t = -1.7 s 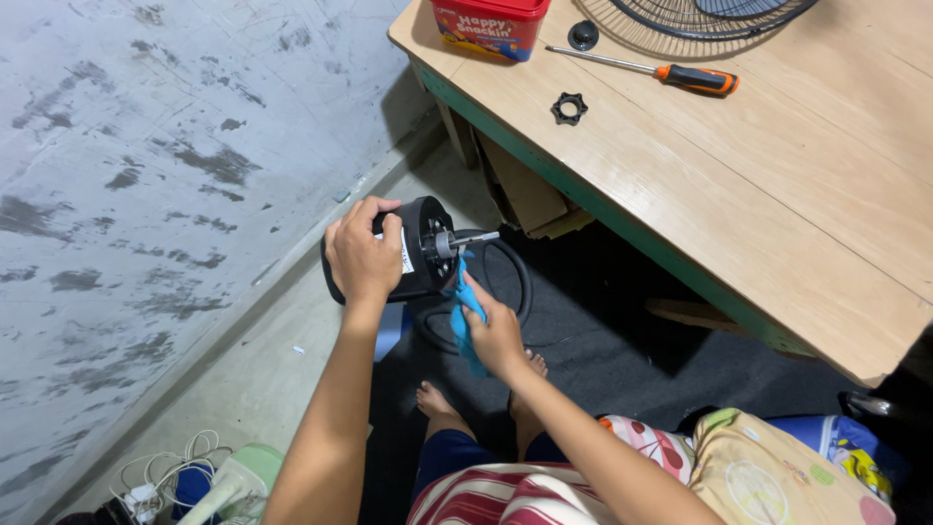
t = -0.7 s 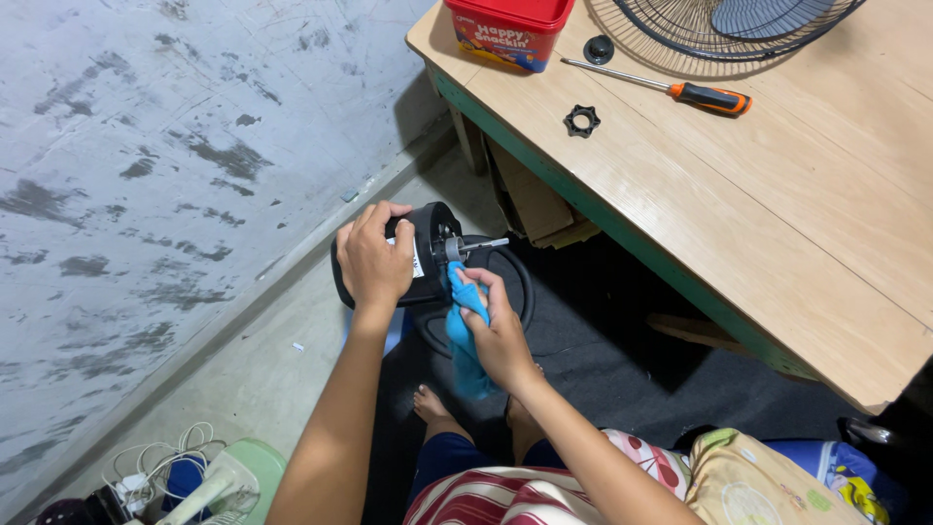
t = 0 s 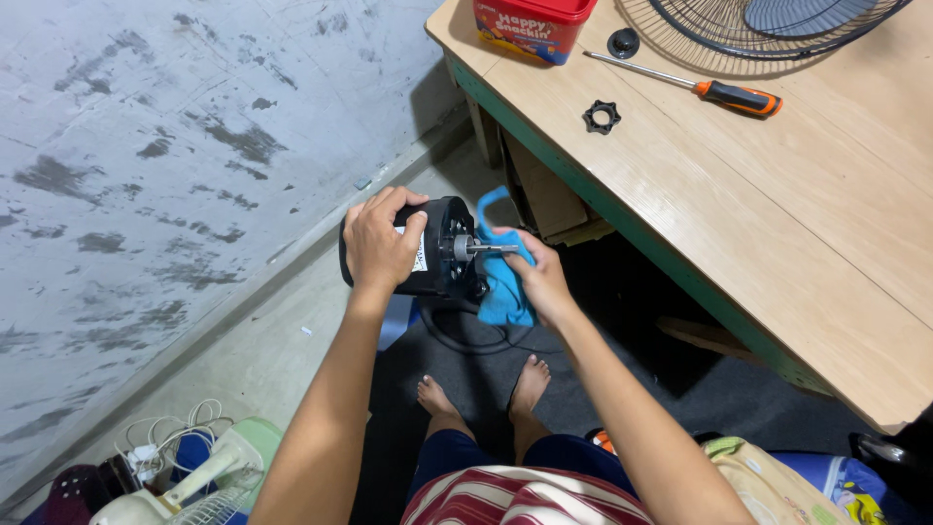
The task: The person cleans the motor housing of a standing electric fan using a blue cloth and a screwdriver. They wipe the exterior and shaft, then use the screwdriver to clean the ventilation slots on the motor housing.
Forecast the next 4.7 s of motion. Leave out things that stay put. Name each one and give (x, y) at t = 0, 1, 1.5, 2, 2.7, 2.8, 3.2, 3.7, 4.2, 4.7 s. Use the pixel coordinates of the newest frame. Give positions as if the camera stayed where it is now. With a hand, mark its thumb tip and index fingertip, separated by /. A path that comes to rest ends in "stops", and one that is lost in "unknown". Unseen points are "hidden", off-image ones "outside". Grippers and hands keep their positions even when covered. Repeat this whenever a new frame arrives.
blue cloth: (503, 280) (497, 252) (483, 215) (499, 241) (482, 213) (482, 213) (498, 236) (524, 270) (524, 310) (476, 329)
left hand: (424, 214)/(421, 206) (428, 213)/(425, 203) (431, 217)/(426, 207) (433, 209)/(429, 210) (441, 206)/(436, 207) (441, 205)/(436, 206) (441, 206)/(435, 206) (435, 205)/(431, 206) stops
right hand: (504, 256)/(495, 233) (473, 229)/(481, 226) (476, 231)/(480, 223) (483, 236)/(484, 229) (485, 239)/(471, 225) (492, 241)/(464, 230) (499, 243)/(453, 234) (491, 236)/(465, 228) (515, 284)/(511, 273) (468, 288)/(455, 270)

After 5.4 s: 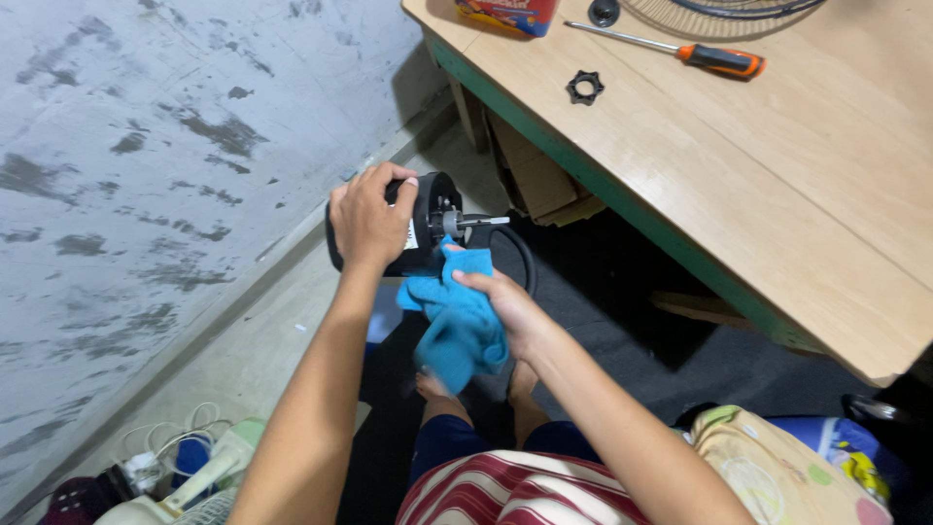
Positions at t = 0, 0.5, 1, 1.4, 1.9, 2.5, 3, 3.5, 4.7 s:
black standing fan with bare motor housing: (402, 223) (399, 225) (397, 226) (394, 219) (360, 204) (379, 229) (362, 236) (377, 251) (605, 251)
blue cloth: (458, 316) (470, 275) (462, 327) (463, 274) (494, 284) (499, 272) (477, 243) (485, 322) (507, 350)
left hand: (408, 179)/(406, 178) (408, 181)/(405, 181) (402, 178)/(403, 181) (396, 172)/(402, 174) (339, 157)/(354, 155) (377, 184)/(387, 178) (405, 253)/(332, 223) (418, 286)/(315, 244) (581, 255)/(608, 212)
right hand: (461, 275)/(447, 259) (464, 271)/(459, 244) (456, 289)/(448, 252) (462, 290)/(448, 243) (491, 256)/(488, 235) (475, 257)/(473, 238) (463, 246)/(470, 241) (473, 282)/(469, 302) (547, 304)/(522, 315)

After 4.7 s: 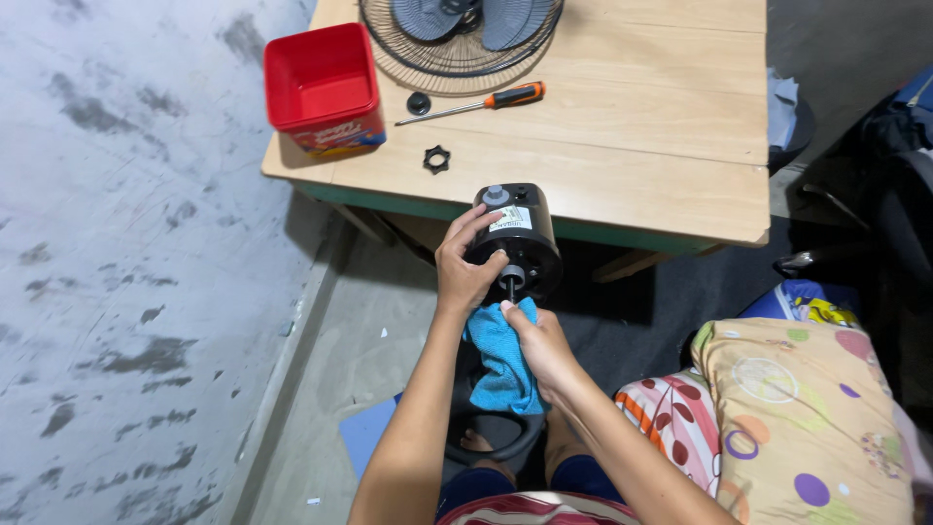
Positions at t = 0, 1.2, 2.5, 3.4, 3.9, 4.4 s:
black standing fan with bare motor housing: (515, 239) (571, 126) (563, 108) (559, 111) (557, 117) (559, 120)
blue cloth: (500, 357) (584, 202) (562, 213) (590, 199) (558, 186) (554, 181)
left hand: (502, 253)/(498, 213) (562, 197)/(544, 174) (543, 173)/(536, 173) (553, 171)/(547, 118) (551, 171)/(566, 87) (546, 172)/(563, 92)
right hand: (504, 303)/(493, 324) (562, 153)/(560, 182) (566, 194)/(558, 201) (606, 183)/(606, 175) (558, 182)/(571, 153) (552, 176)/(569, 164)

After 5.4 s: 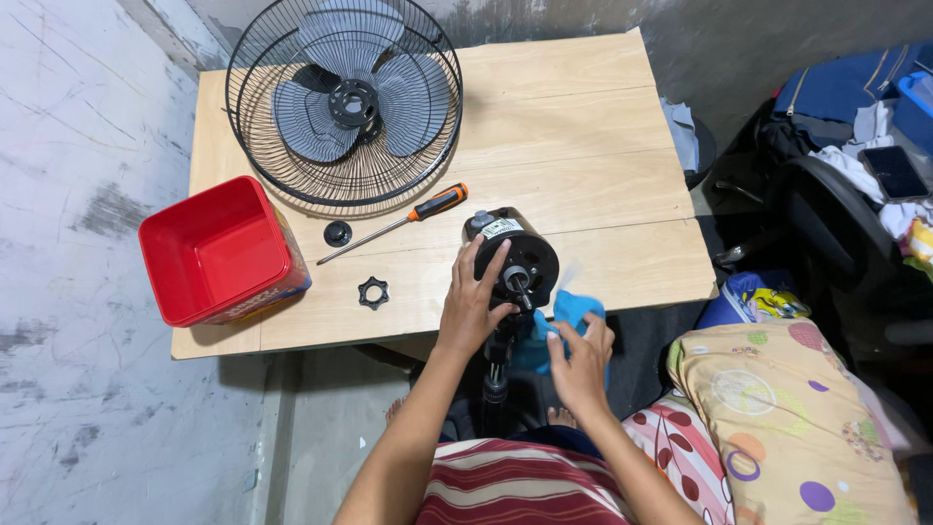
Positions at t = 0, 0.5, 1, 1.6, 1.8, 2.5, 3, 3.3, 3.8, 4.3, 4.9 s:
blue cloth: (566, 321) (516, 371) (486, 368) (530, 336) (532, 310) (538, 335) (526, 397) (524, 358) (535, 340) (498, 373) (505, 373)
left hand: (516, 313)/(506, 242) (508, 309)/(506, 240) (509, 310)/(505, 243) (507, 312)/(499, 243) (514, 307)/(505, 243) (490, 322)/(447, 280) (518, 372)/(517, 369) (514, 342)/(517, 350) (516, 319)/(527, 321) (474, 352)/(482, 354) (492, 366)/(488, 358)
right hand: (556, 330)/(560, 321) (514, 330)/(517, 279) (498, 334)/(509, 287) (547, 306)/(550, 286) (537, 308)/(534, 281) (547, 336)/(553, 326) (533, 354)/(535, 350) (544, 339)/(546, 342) (550, 300)/(547, 300) (522, 355)/(529, 346) (555, 355)/(559, 347)

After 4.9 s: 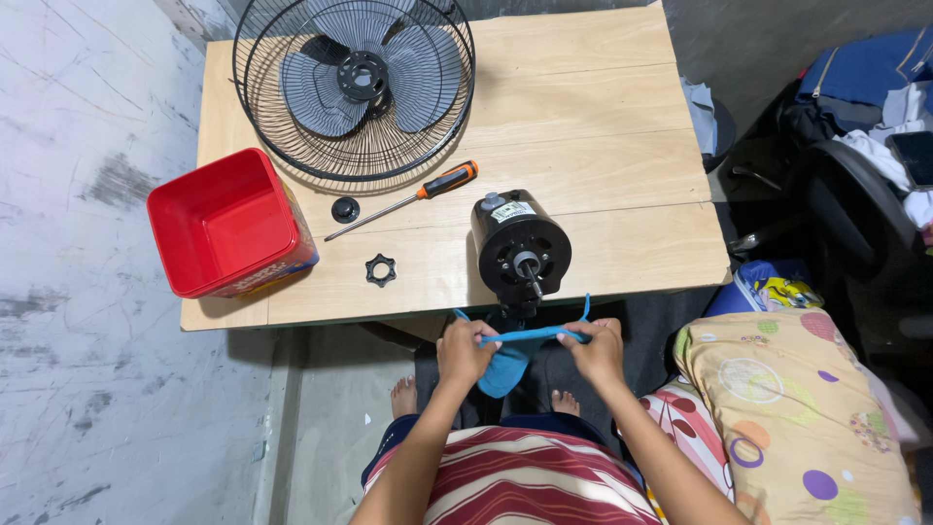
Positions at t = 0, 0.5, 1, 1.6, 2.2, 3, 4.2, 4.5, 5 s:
blue cloth: (510, 354) (508, 364) (501, 366) (494, 354) (488, 355) (485, 312) (506, 308) stops
left hand: (498, 347)/(494, 340) (498, 373)/(491, 364) (494, 375)/(487, 369) (491, 364)/(483, 359) (483, 342)/(475, 341) (463, 272)/(449, 275) (495, 271)/(470, 274) (494, 279)/(468, 277) (492, 285)/(476, 285)
right hand: (561, 338)/(566, 330) (540, 332)/(542, 327) (533, 340)/(537, 339) (514, 321)/(521, 313) (509, 322)/(517, 317) (536, 301)/(548, 300) (521, 286)/(542, 288) (525, 289)/(540, 286) (518, 287)/(528, 283)

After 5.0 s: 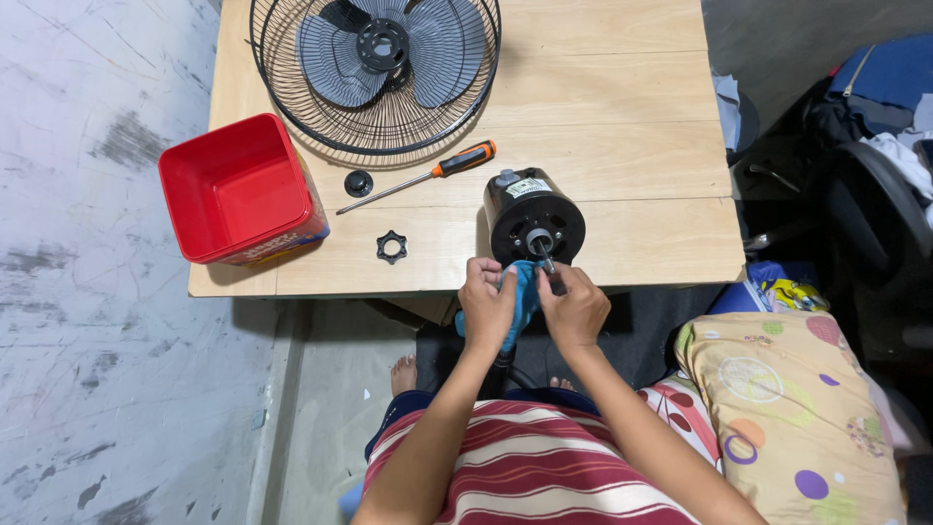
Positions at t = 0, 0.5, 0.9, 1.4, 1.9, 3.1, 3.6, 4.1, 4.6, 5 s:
blue cloth: (522, 298) (522, 299) (521, 296) (522, 303) (519, 294) (529, 307) (539, 294) (565, 267) (568, 253) (561, 250)
left hand: (512, 269)/(497, 268) (510, 266)/(498, 263) (511, 266)/(502, 264) (513, 266)/(496, 256) (511, 263)/(494, 250) (533, 289)/(524, 284) (537, 289)/(517, 263) (519, 261)/(490, 222) (513, 263)/(489, 209) (511, 263)/(486, 211)
right hand: (539, 272)/(549, 269) (538, 262)/(554, 266) (548, 264)/(534, 275) (541, 268)/(544, 289) (555, 267)/(549, 268) (561, 273)/(563, 283) (569, 261)/(585, 258) (570, 199)/(578, 188) (565, 205)/(571, 199) (539, 203)/(550, 189)

